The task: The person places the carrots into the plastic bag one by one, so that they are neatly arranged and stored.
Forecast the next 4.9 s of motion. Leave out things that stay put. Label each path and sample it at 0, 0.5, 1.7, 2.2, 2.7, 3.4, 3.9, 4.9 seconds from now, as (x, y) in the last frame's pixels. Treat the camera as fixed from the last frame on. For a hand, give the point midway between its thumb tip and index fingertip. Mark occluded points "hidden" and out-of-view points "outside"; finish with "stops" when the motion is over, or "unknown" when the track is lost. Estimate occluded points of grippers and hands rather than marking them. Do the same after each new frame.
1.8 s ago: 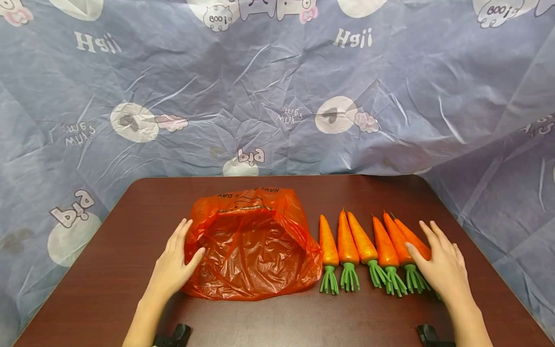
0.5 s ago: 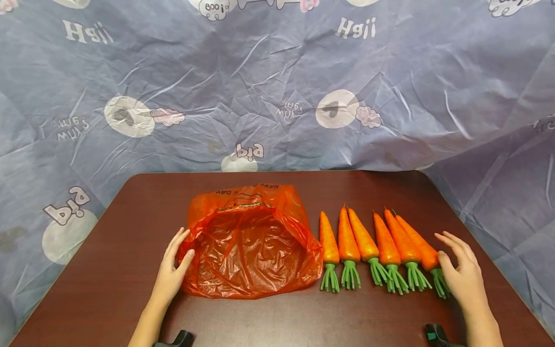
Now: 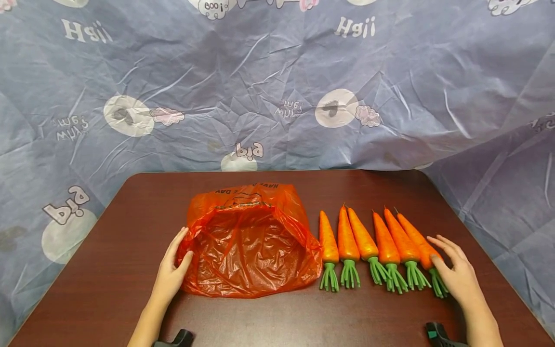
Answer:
orange carrot with green stem: (423, 250) (426, 253) (433, 254) (437, 247) (425, 245) (412, 239) (396, 239) (362, 244)
right hand: (437, 244) (433, 249) (439, 256) (443, 250) (432, 247) (418, 242) (402, 243) (368, 249)

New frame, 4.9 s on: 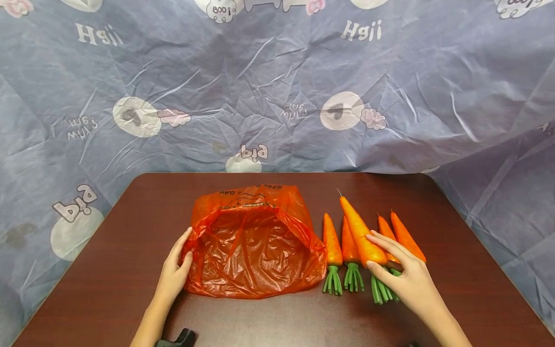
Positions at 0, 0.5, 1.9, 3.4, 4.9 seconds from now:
orange carrot with green stem: (367, 245) (343, 249) (286, 266) (238, 250) (214, 240)
right hand: (373, 250) (350, 256) (291, 274) (240, 257) (213, 243)

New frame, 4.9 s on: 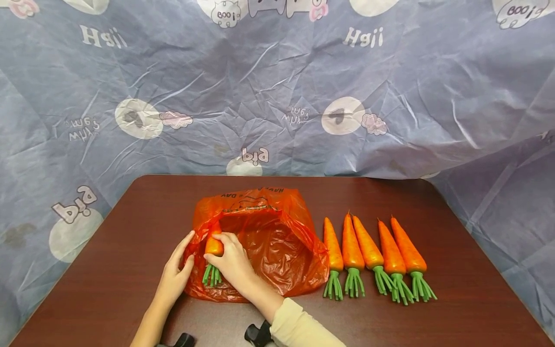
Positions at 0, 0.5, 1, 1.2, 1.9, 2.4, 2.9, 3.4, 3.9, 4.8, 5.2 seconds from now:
right hand: (214, 245) (213, 244) (214, 247) (214, 247) (217, 245) (220, 243) (225, 238) (228, 241) (232, 244) (251, 251) (261, 250)

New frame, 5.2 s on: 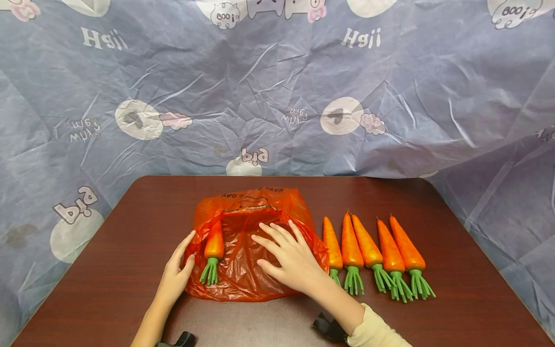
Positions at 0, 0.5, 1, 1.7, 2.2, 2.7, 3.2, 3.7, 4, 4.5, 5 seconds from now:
right hand: (261, 249) (281, 249) (300, 251) (337, 248) (362, 239) (388, 231) (411, 237) (417, 250) (416, 255) stops

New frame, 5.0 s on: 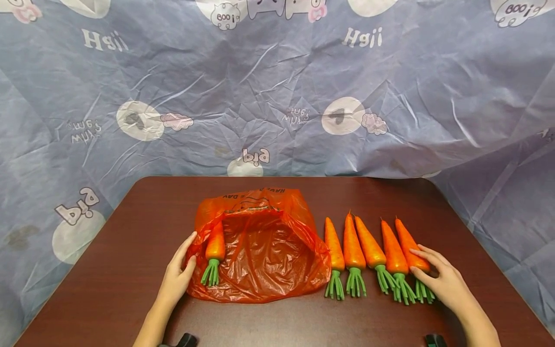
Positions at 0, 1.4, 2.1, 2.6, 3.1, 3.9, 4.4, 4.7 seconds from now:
orange carrot with green stem: (414, 254) (405, 252) (381, 258) (365, 263) (344, 270) (321, 274) (299, 272) (288, 269)
right hand: (417, 259) (408, 258) (386, 266) (372, 272) (354, 283) (329, 284) (308, 282) (297, 280)

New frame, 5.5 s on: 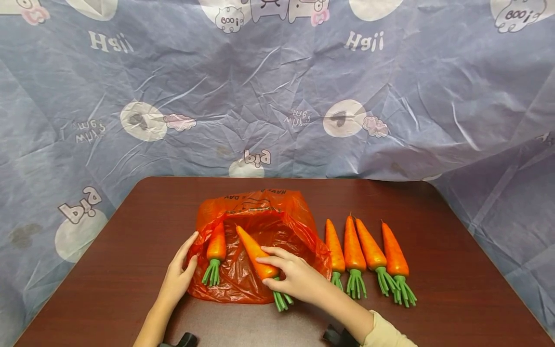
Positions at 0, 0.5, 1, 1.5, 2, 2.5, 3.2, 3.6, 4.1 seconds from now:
orange carrot with green stem: (260, 260) (247, 253) (240, 246) (234, 242) stops
right hand: (265, 271) (250, 262) (241, 251) (234, 246) (232, 250) (231, 249) (241, 246) (246, 244) (256, 245)

